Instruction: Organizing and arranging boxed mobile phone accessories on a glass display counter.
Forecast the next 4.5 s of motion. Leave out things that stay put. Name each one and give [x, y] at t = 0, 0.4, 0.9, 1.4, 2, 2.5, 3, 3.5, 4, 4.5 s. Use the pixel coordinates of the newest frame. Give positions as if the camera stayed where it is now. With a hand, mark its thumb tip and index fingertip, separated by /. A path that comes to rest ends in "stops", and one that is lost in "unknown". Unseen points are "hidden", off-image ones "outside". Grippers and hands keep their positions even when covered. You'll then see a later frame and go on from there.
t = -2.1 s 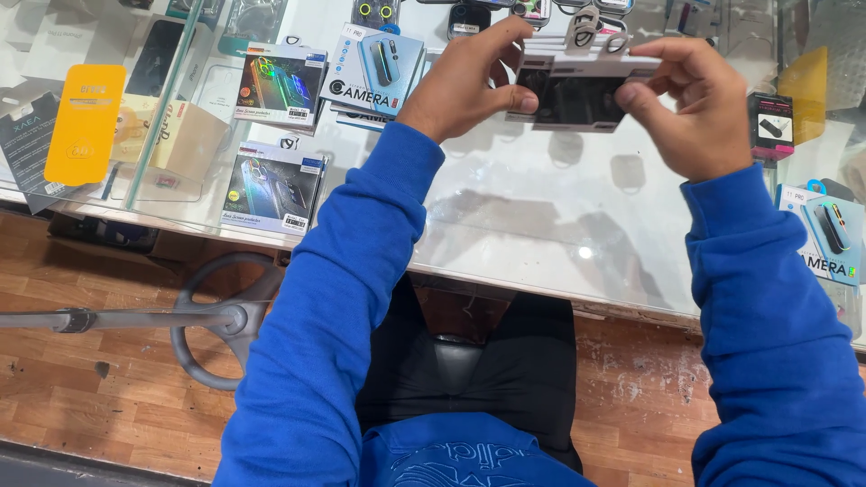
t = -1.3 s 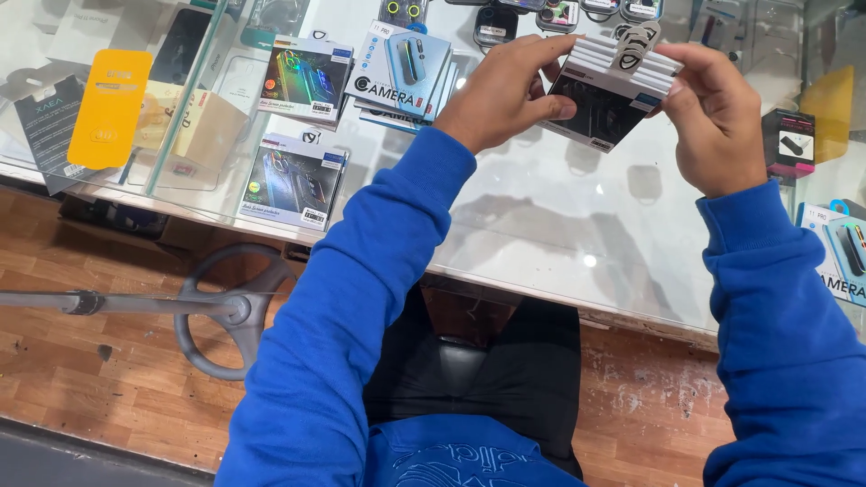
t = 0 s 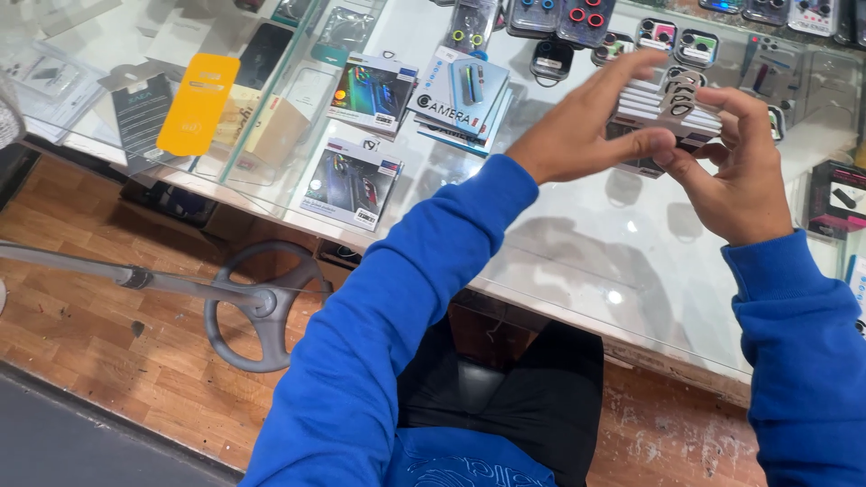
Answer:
left hand: [670, 143]/[670, 68] [657, 145]/[660, 95] [665, 152]/[670, 79] [668, 157]/[662, 74] [658, 81]/[646, 99] [641, 89]/[648, 95] [642, 72]/[647, 98] [635, 83]/[649, 97] stops
right hand: [661, 152]/[704, 99] [644, 163]/[698, 95] [646, 171]/[700, 103] [649, 169]/[702, 99] [636, 164]/[690, 100] stops

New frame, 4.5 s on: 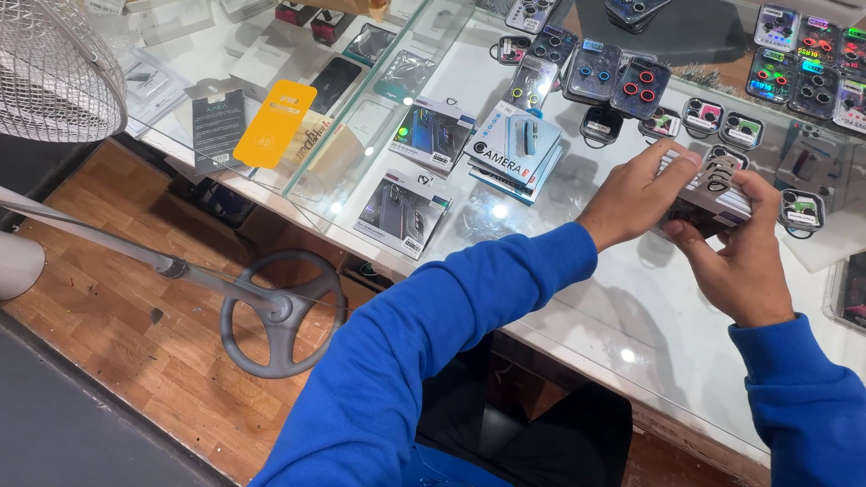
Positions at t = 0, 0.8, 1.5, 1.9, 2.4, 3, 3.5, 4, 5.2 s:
stack of black-and-white lens protector boxes: [704, 198] [703, 199] [705, 199] [706, 201] [723, 195] [698, 200] stops
left hand: [689, 157]/[693, 171] [689, 160]/[695, 170] [686, 160]/[690, 166] [688, 160]/[692, 166] [682, 143]/[675, 121] [681, 160]/[693, 167] [682, 158]/[693, 167] [685, 161]/[691, 169] [681, 156]/[697, 154]
right hand: [675, 228]/[731, 178] [673, 231]/[729, 181] [674, 231]/[728, 181] [673, 233]/[730, 179] [704, 212]/[758, 161] [669, 233]/[723, 183] [666, 236]/[730, 174] [668, 234]/[727, 175] [671, 231]/[724, 176]

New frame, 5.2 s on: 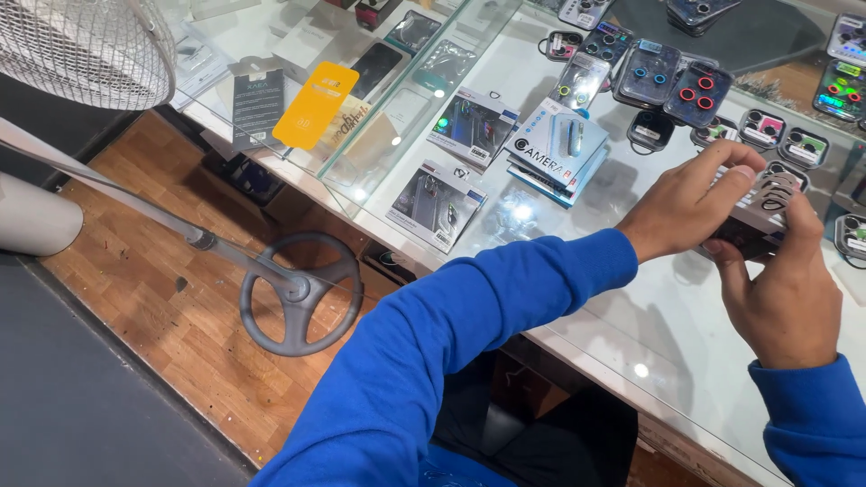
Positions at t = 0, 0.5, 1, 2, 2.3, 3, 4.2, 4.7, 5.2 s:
left hand: [739, 170]/[757, 169] [746, 169]/[752, 178] [749, 172]/[746, 183] [695, 226]/[766, 181] [700, 215]/[754, 176] [715, 217]/[773, 152] [707, 216]/[730, 157] [717, 222]/[738, 177] [708, 227]/[736, 166]
right hand: [718, 248]/[786, 195] [709, 251]/[786, 197] [708, 252]/[786, 198] [758, 246]/[834, 214] [783, 251]/[832, 219] [843, 250]/[842, 186] outside [829, 244]/[827, 196] [755, 247]/[816, 208]

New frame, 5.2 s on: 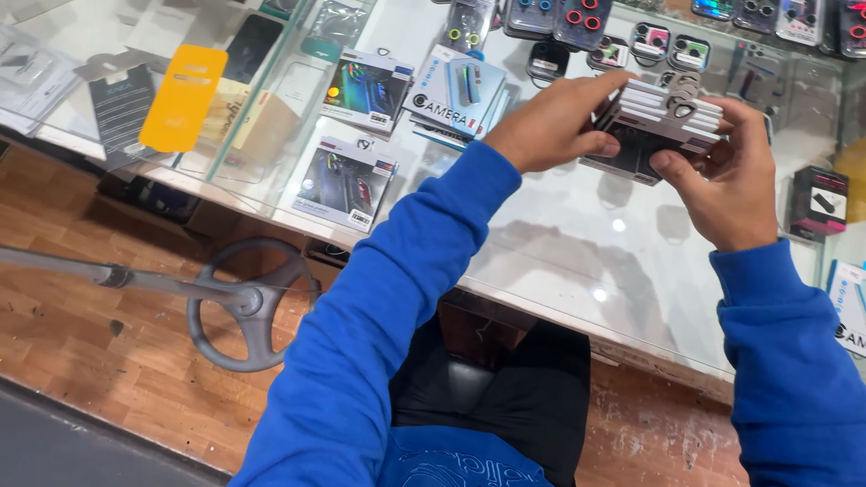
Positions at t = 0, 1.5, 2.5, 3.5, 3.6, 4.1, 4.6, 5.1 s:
left hand: [617, 149]/[632, 83] [631, 166]/[623, 98] [635, 163]/[619, 104] [659, 126]/[598, 132] [662, 117]/[599, 134] [663, 112]/[599, 136] [650, 84]/[606, 144] [639, 84]/[615, 132]
right hand: [659, 159]/[705, 110] [649, 162]/[682, 127] [650, 162]/[687, 107] [649, 164]/[682, 130] [650, 163]/[683, 129] [648, 161]/[684, 125] stops

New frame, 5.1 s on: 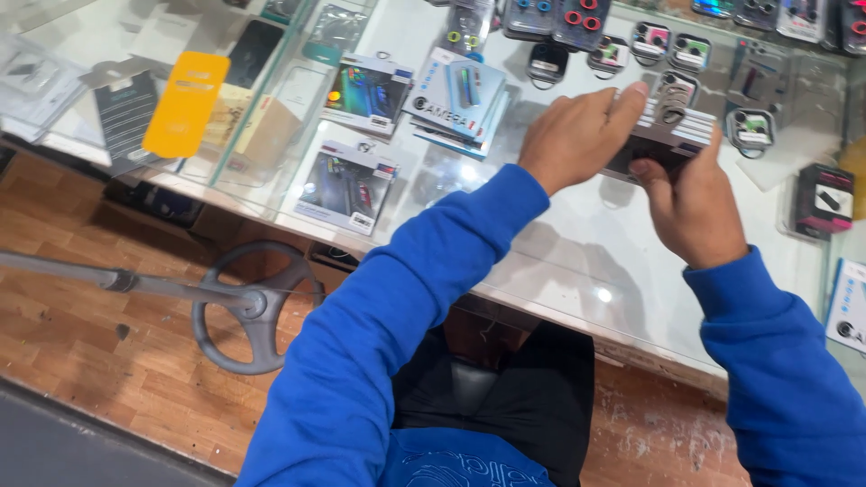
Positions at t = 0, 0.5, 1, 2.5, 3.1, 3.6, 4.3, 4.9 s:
stack of black-and-white lens protector boxes: [663, 137] [667, 142] [670, 141] [686, 129] [664, 121] [705, 105] [674, 144] [668, 140]
left hand: [648, 90]/[623, 136] [648, 91]/[653, 106] [647, 97]/[652, 106] [669, 94]/outside [625, 60]/[581, 37] [640, 73]/outside [652, 103]/[640, 127] [591, 26]/[602, 5]
right hand: [653, 170]/[695, 126] [647, 169]/[692, 131] [644, 169]/[691, 131] [681, 151]/[696, 126] [671, 156]/[681, 148] [706, 138]/[715, 116] [652, 165]/[666, 122] unknown

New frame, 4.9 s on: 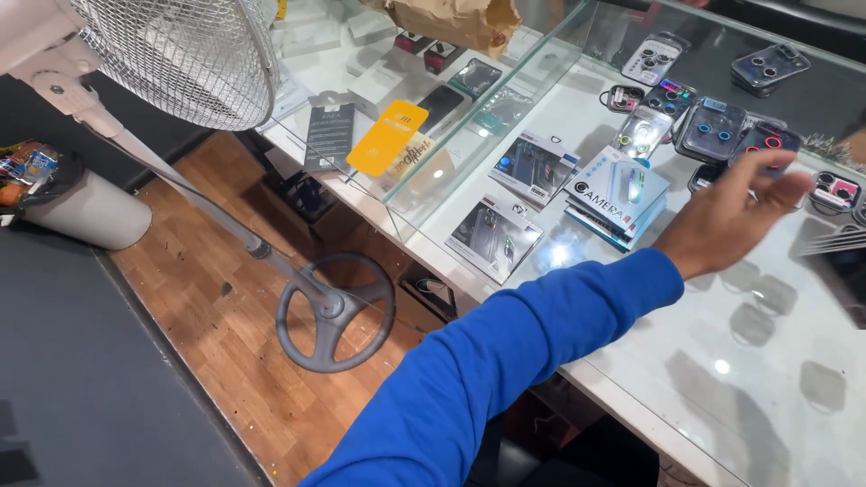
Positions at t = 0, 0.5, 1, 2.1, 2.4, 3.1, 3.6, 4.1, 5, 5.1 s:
stack of black-and-white lens protector boxes: [831, 293] [825, 288] [824, 295] [848, 300] [845, 305] [842, 304] [849, 293] [860, 306] [853, 298] [859, 305]
left hand: [784, 173]/[787, 151] [852, 282]/[857, 263] [839, 260]/[822, 279] [818, 329]/[841, 261] [824, 325]/[858, 263] [792, 309]/[848, 251] [804, 305]/outside [813, 314]/[847, 265] [808, 293]/[858, 258] [807, 296]/outside

